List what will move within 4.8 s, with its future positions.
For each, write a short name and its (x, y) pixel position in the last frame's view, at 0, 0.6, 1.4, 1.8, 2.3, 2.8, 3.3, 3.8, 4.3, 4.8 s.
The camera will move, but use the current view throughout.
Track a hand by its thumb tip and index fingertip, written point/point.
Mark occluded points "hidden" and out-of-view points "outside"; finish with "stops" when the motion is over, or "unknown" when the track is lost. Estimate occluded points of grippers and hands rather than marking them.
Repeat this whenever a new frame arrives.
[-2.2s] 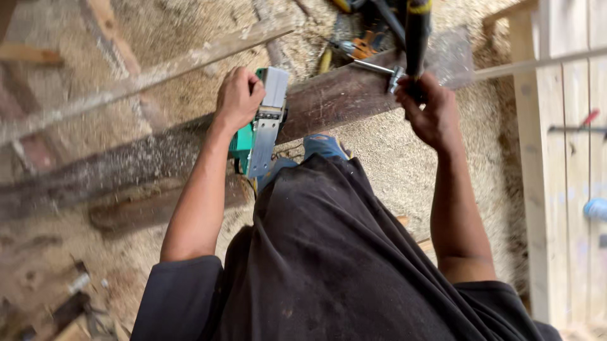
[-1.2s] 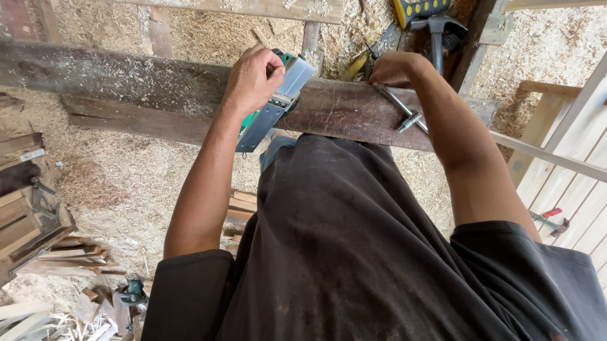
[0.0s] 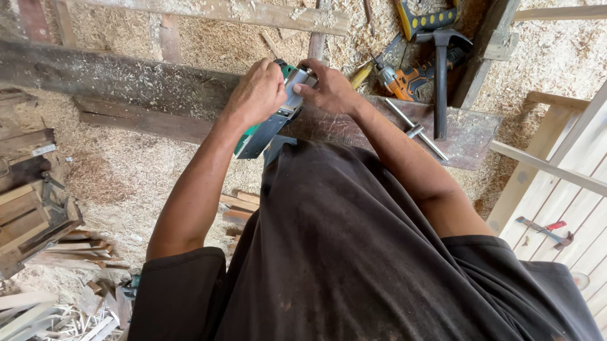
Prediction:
green electric planer with silver base: (277, 112) (267, 111) (269, 114) (272, 111) (276, 143) (286, 154) (297, 146) (300, 152) stops
metal T-handle socket wrench: (415, 130) (415, 130) (415, 130) (408, 127) (380, 158) (330, 168) (336, 140) (343, 146) (320, 137) (320, 124)
left hand: (278, 86)/(273, 84) outside (248, 119)/(219, 91) (265, 121)/(225, 96) (253, 161)/(242, 128) (256, 169)/(265, 144) (270, 156)/(268, 129) (280, 149)/(280, 131) (285, 143)/(283, 127) (289, 140)/(281, 112)
right hand: (295, 90)/(302, 65) (330, 85)/(333, 75) (360, 136)/(369, 139) (395, 148)/(418, 128) (363, 155)/(366, 149) (317, 167)/(321, 161) (318, 145)/(328, 136) (331, 143)/(335, 143) (309, 141)/(317, 142) (312, 130)/(324, 127)

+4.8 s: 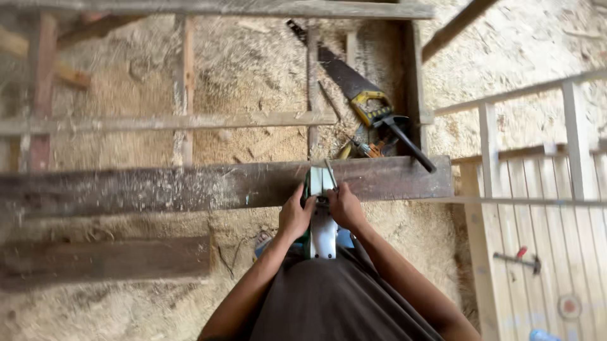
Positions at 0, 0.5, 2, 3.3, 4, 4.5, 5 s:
metal T-handle socket wrench: (333, 185) (329, 190) (337, 199) (314, 196) (320, 190) (313, 188) (305, 188)
left hand: (317, 197)/(303, 179) (320, 202)/(311, 180) (314, 198)/(311, 193) (317, 205)/(305, 174) (307, 194)/(303, 180) (305, 197)/(304, 183) (303, 198)/(301, 184)
right hand: (331, 189)/(338, 185) (324, 193)/(333, 195) (325, 199)/(327, 194) (313, 202)/(308, 193) (312, 187)/(318, 187) (310, 194)/(317, 193) (308, 197)/(314, 195)

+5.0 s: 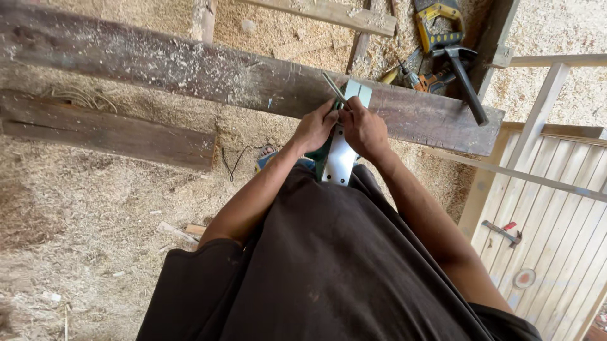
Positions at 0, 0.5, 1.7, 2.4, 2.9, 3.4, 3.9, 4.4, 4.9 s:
metal T-handle socket wrench: (343, 100) (347, 98) (349, 98) (324, 111) (363, 80) (356, 110) (366, 103) (368, 118) (366, 114)
left hand: (335, 112)/(336, 97) (338, 112)/(336, 98) (345, 116)/(345, 102) (339, 124)/(339, 95) (343, 107)/(331, 84) (339, 114)/(339, 91) (340, 116)/(338, 94) (345, 116)/(335, 96) (346, 119)/(336, 96)
right hand: (343, 112)/(350, 112) (342, 108)/(349, 109) (346, 102)/(355, 104) (327, 117)/(312, 108) (361, 96)/(352, 94) (351, 108)/(354, 114) (356, 124)/(341, 122) (362, 118)/(368, 120) (370, 129)/(359, 133)

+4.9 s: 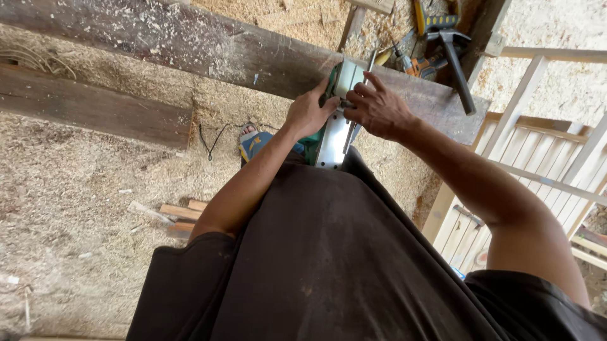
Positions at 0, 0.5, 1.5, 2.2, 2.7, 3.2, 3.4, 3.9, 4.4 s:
metal T-handle socket wrench: (358, 98) (372, 106) (367, 101) (368, 95) (403, 76) (358, 96) (355, 93) (350, 100) (357, 88)
left hand: (338, 101)/(327, 75) (338, 99)/(329, 73) (337, 98)/(328, 74) (333, 92)/(323, 69) (325, 81)/(322, 89) (331, 92)/(316, 87) (332, 94)/(323, 91) (329, 98)/(323, 97) (328, 98)/(321, 96)
right hand: (362, 114)/(350, 117) (364, 102)/(367, 107) (364, 100)/(364, 103) (375, 93)/(367, 92) (396, 85)/(397, 81) (358, 94)/(355, 93) (352, 92)/(351, 90) (349, 94)/(350, 97) (349, 100)/(341, 99)

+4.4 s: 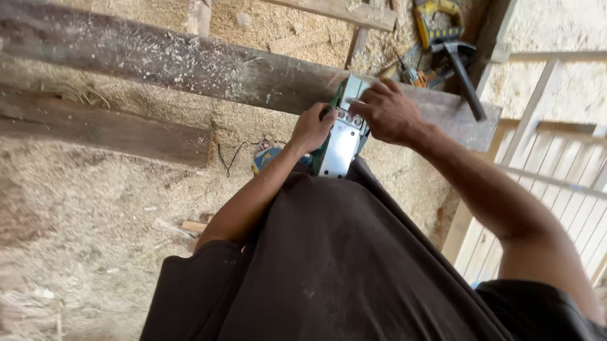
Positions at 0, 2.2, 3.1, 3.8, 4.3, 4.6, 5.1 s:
metal T-handle socket wrench: (362, 102) (364, 113) (374, 121) (414, 105) (415, 98) stops
right hand: (355, 113)/(347, 113) (360, 112)/(355, 103) (365, 119)/(373, 121) (406, 101)/(403, 98) (354, 129)/(359, 126) (349, 129)/(351, 127) (348, 125)/(354, 123)

